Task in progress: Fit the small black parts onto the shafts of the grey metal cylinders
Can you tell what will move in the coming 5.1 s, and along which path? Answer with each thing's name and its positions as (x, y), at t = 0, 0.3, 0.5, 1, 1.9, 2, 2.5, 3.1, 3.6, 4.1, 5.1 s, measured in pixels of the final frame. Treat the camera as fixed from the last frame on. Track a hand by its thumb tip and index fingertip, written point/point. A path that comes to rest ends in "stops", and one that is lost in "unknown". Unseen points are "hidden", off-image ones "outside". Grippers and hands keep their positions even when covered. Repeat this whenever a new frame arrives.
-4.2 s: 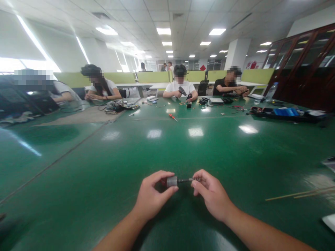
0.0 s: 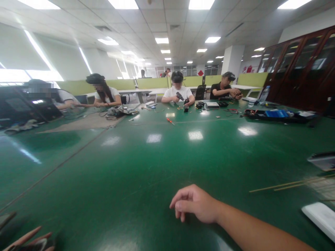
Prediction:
grey metal cylinder with shaft: hidden (126, 189) (171, 180) (175, 186) (174, 184) stops
right hand: (174, 208)/(172, 210) (177, 196)/(176, 189) (184, 194)/(180, 179) (184, 194)/(181, 182) (182, 189)/(180, 186) (182, 189)/(180, 186) (182, 187)/(181, 187) stops

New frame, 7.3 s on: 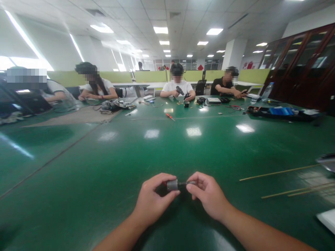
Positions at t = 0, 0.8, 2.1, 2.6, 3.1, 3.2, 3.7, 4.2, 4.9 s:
grey metal cylinder with shaft: (172, 185) (171, 184) (170, 183) (169, 182) (169, 182) (169, 181) (169, 181) (168, 180) (126, 179)
small black part: (187, 184) (188, 183) (189, 182) (189, 181) (190, 180) (190, 180) (191, 180) (191, 179) (198, 175)
left hand: (177, 190)/(176, 181) (176, 189)/(175, 180) (175, 189)/(174, 179) (174, 188)/(172, 177) (174, 188)/(172, 176) (174, 187)/(171, 176) (174, 186)/(172, 176) (173, 186)/(170, 176) (129, 183)/(123, 174)
right hand: (187, 186)/(188, 187) (187, 185)/(188, 186) (188, 183)/(190, 185) (188, 183)/(190, 185) (189, 183)/(190, 185) (189, 182)/(191, 184) (189, 182)/(191, 184) (189, 182)/(191, 184) (199, 167)/(196, 181)

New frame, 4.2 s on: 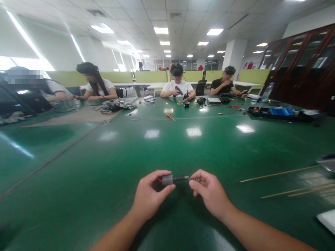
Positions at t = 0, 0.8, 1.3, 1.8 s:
grey metal cylinder with shaft: (167, 180) (127, 178) (88, 215) outside
small black part: (191, 179) (198, 175) hidden hidden
left hand: (173, 185)/(170, 175) (129, 182)/(123, 174) unknown
right hand: (189, 182)/(191, 183) (199, 167)/(196, 180) (196, 171)/(194, 185) (183, 213)/(180, 210)

